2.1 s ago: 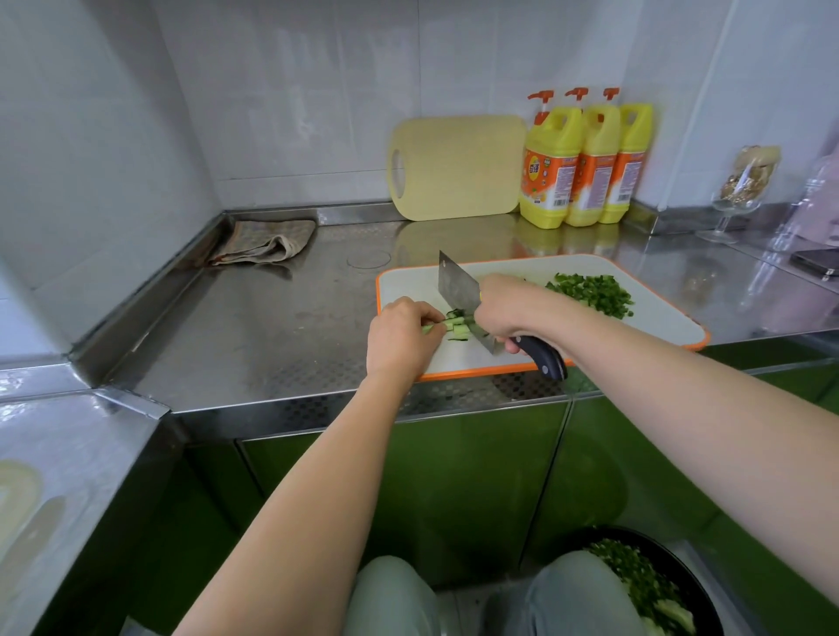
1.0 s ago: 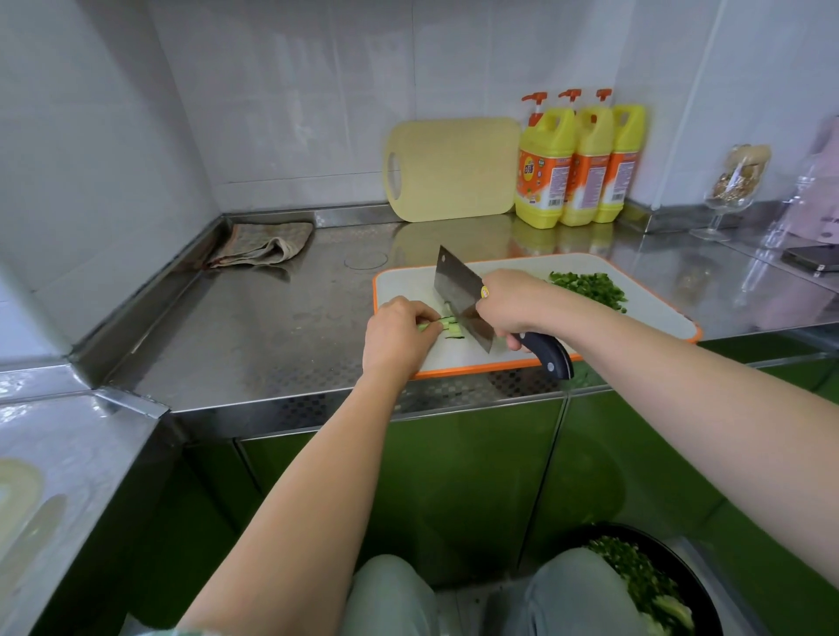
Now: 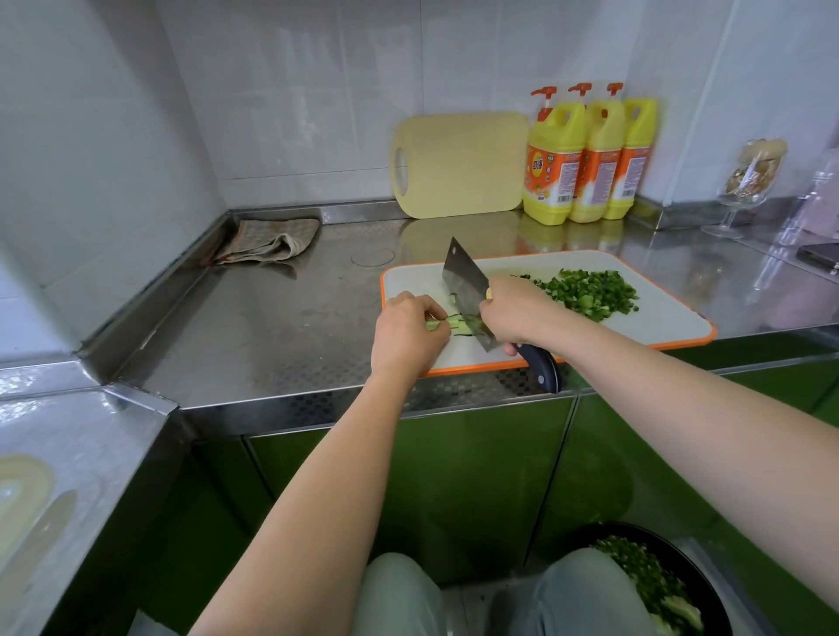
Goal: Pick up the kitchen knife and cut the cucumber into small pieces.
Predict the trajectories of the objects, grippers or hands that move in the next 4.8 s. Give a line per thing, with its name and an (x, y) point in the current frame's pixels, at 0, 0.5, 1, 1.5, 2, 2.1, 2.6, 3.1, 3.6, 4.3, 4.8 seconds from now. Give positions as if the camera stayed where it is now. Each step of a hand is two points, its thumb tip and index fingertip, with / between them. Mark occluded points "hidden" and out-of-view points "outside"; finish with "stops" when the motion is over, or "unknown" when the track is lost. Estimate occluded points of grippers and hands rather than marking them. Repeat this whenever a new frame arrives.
cleaver with black handle: (473, 294) (463, 296) (465, 303) (462, 301) (466, 289) (461, 303) (459, 297) (457, 293) (465, 292) (498, 303) (479, 305)
cut cucumber pieces: (455, 323) (450, 324) (450, 325) (448, 324) (449, 323) (446, 326) (443, 325) (441, 321) (448, 317) (491, 296) (523, 280)
left hand: (441, 321)/(443, 318) (442, 321)/(441, 317) (434, 323)/(439, 320) (433, 319)/(441, 319) (429, 323)/(437, 317) (432, 322)/(438, 318) (432, 323)/(437, 319) (427, 321)/(434, 313) (426, 317)/(435, 308) (401, 308)/(420, 299) (406, 309)/(424, 302)
right hand: (494, 309)/(493, 319) (481, 313)/(480, 328) (491, 329)/(486, 340) (490, 317)/(487, 325) (488, 296)/(485, 305) (487, 310)/(487, 321) (485, 306)/(485, 316) (480, 305)/(476, 316) (487, 304)/(485, 312) (525, 311)/(517, 318) (505, 315)/(497, 325)

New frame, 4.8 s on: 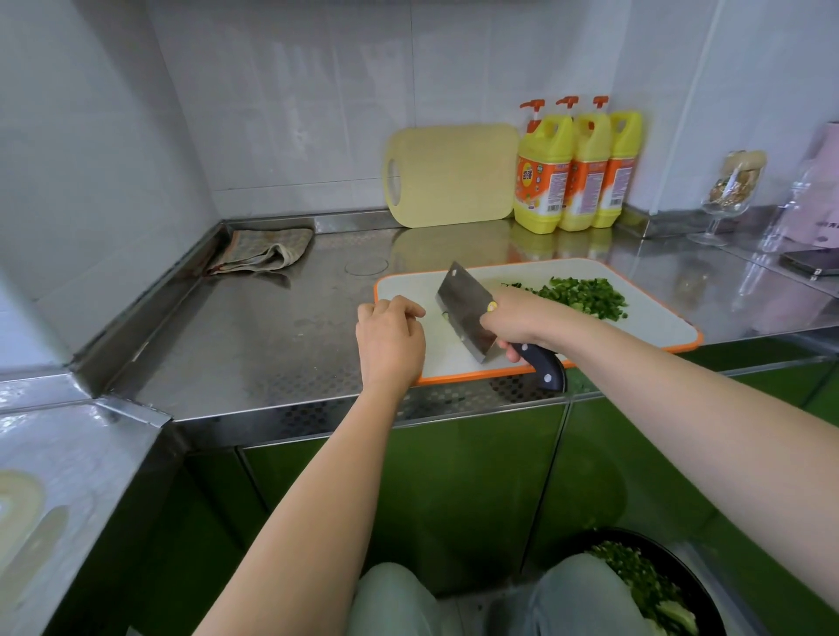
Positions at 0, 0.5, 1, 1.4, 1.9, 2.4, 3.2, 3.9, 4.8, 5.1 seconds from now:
cleaver with black handle: (472, 313) (481, 289) (419, 313) (417, 314) (412, 323) (402, 317) (408, 314) (407, 305) (521, 229) (521, 249)
thin cucumber strip: hidden hidden hidden hidden hidden hidden hidden hidden (468, 312) (463, 285)
left hand: (400, 318)/(418, 311) (421, 293)/(436, 304) (400, 290)/(417, 296) (398, 283)/(421, 290) (396, 303)/(412, 305) (387, 300)/(399, 312) (393, 290)/(406, 307) (373, 286)/(395, 298) (446, 291)/(464, 285) (464, 307)/(475, 301)
right hand: (497, 323)/(490, 333) (482, 289)/(494, 294) (458, 284)/(455, 291) (424, 296)/(408, 279) (411, 300)/(401, 286) (426, 284)/(429, 274) (418, 277)/(425, 275) (437, 283)/(439, 273) (526, 249)/(525, 258) (529, 262)/(527, 270)

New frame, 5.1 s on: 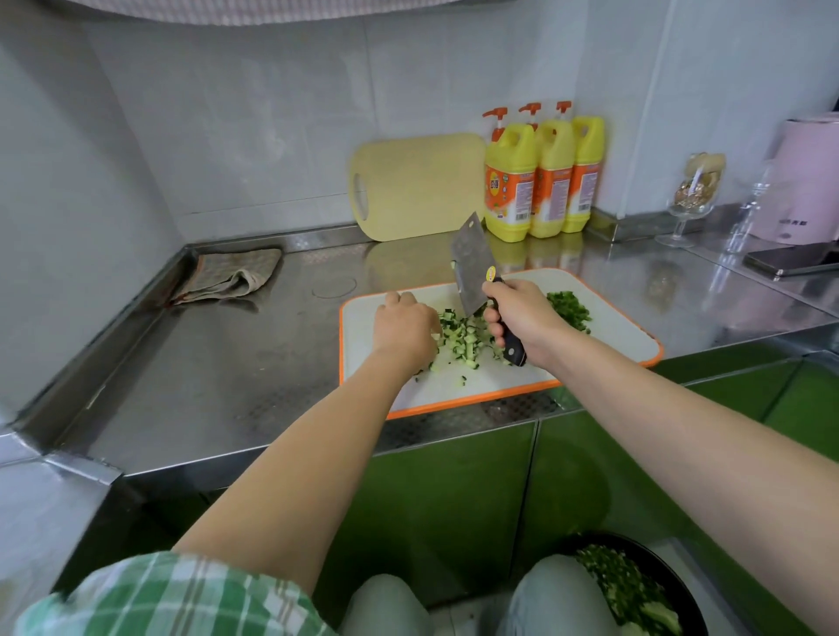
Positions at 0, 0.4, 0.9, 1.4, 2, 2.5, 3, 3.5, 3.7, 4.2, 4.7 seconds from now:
cleaver with black handle: (477, 274) (476, 280) (396, 346) (446, 326) (433, 327) (423, 313) (418, 327) (417, 321) (413, 327) (414, 326) (406, 323)
cut cucumber pieces: (461, 337) (461, 337) (471, 339) (462, 360) (467, 316) stops
thin cucumber strip: (423, 312) (413, 276) (350, 286) (387, 322) (397, 347) (391, 347) stops
left hand: (428, 331)/(440, 323) (416, 276)/(411, 273) (321, 297)/(321, 293) (360, 327)/(361, 320) (369, 345)/(378, 340) (373, 350)/(380, 346) stops
right hand: (486, 287)/(484, 295) (486, 289)/(480, 296) (417, 351)/(417, 360) (462, 326)/(457, 335) (446, 331)/(448, 341) (431, 322)/(436, 323) (432, 333)/(433, 338) (428, 330)/(432, 337) (424, 334)/(428, 340) stops

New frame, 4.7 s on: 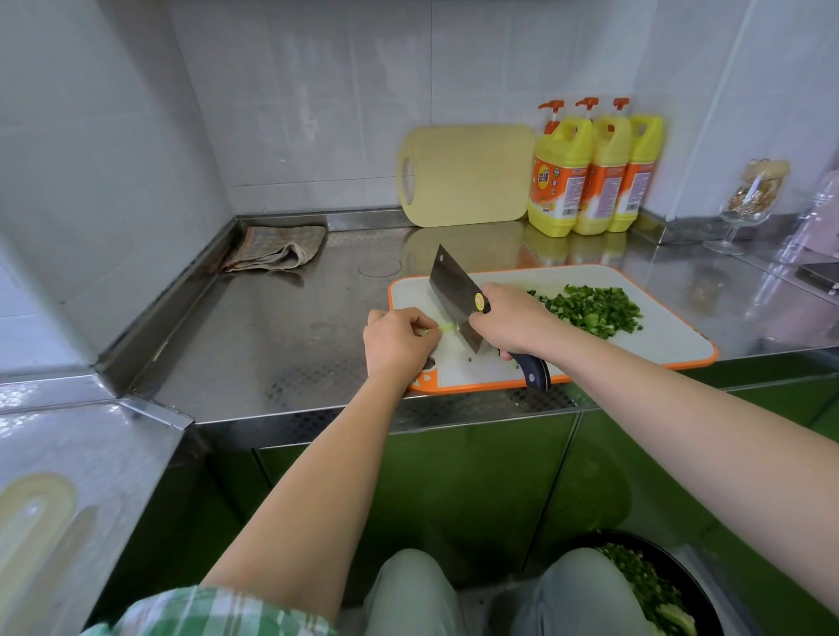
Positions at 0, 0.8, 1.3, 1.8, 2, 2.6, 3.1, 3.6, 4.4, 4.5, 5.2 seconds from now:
cleaver with black handle: (464, 303) (469, 307) (469, 311) (465, 305) (464, 315) (459, 310) (462, 312) (456, 317) (452, 317) (455, 308) (508, 292)
cut cucumber pieces: (536, 299) (536, 299) (536, 299) (536, 299) (536, 299) (536, 299) (536, 299) (536, 299) (536, 299) (536, 299) (511, 333)
left hand: (432, 329)/(437, 327) (423, 331)/(429, 335) (434, 328)/(440, 328) (429, 327)/(429, 333) (430, 328)/(430, 334) (426, 327)/(428, 333) (429, 325)/(432, 330) (436, 326)/(435, 329) (416, 325)/(424, 330) (415, 324)/(423, 330) (448, 314)/(457, 299)
right hand: (478, 315)/(483, 318) (483, 317)/(488, 322) (486, 322)/(489, 327) (480, 315)/(487, 321) (479, 324)/(486, 328) (475, 320)/(485, 325) (476, 321)/(482, 326) (471, 324)/(480, 329) (467, 327)/(475, 332) (471, 319)/(480, 325) (521, 304)/(522, 307)

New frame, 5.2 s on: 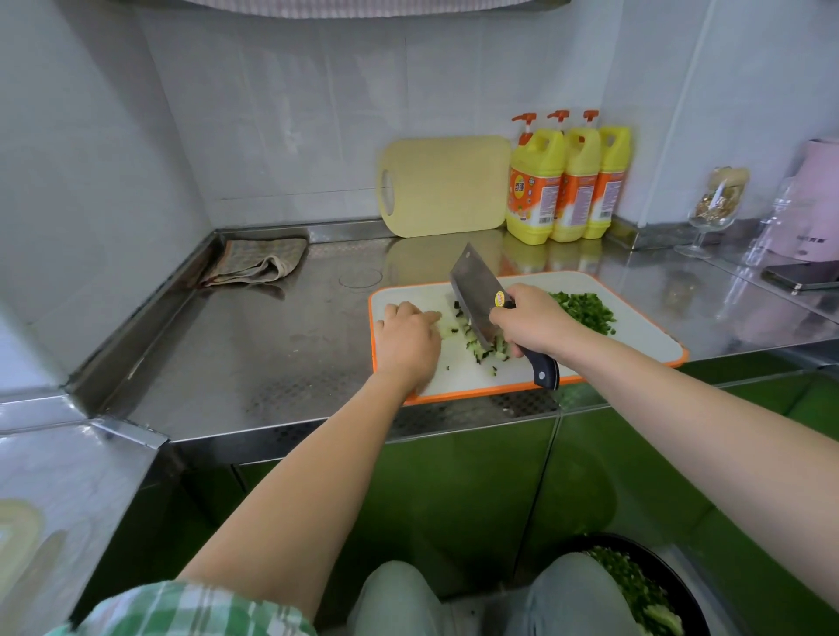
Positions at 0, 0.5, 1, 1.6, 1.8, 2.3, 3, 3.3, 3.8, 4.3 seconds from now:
cleaver with black handle: (482, 300) (481, 328) (483, 331) (494, 328) (470, 340) (472, 323) (537, 293) (546, 292) (458, 275) (448, 312)
cut cucumber pieces: (482, 341) (504, 313) (510, 314) (518, 311) (534, 345) stops
left hand: (426, 323)/(435, 308) (384, 345)/(394, 333) (381, 349)/(391, 330) (383, 349)/(392, 332) (381, 348)/(393, 332) (381, 349)/(394, 334) (511, 318)/(512, 303) (507, 314)/(508, 300) (466, 291)/(477, 300) (433, 309)/(453, 313)
right hand: (496, 311)/(496, 315) (498, 335)/(501, 342) (501, 341)/(505, 348) (513, 338)/(518, 341) (502, 350)/(497, 347) (498, 332)/(503, 336) (547, 310)/(550, 311) (557, 311)/(560, 312) (481, 327)/(469, 308) (462, 302)/(447, 289)

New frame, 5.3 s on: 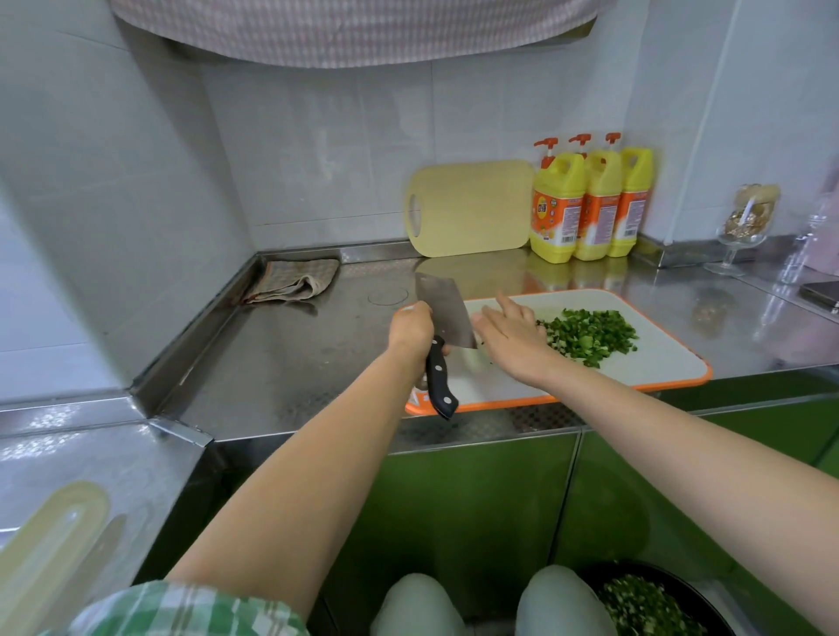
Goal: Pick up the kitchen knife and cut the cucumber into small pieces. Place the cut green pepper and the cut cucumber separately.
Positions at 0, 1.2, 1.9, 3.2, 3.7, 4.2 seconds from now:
cleaver with black handle: (443, 328) (339, 365) stops
cut cucumber pieces: hidden (503, 341) (505, 332) (539, 360) (544, 346) (549, 342)
left hand: (427, 316)/(434, 324) (491, 350)/(487, 338) (581, 358)/(577, 356) (535, 345)/(557, 355) (565, 346)/(554, 331) (560, 346)/(557, 328)
right hand: (474, 314)/(478, 310) (516, 335)/(508, 313) (587, 336)/(569, 325) (576, 334)/(567, 332) stops

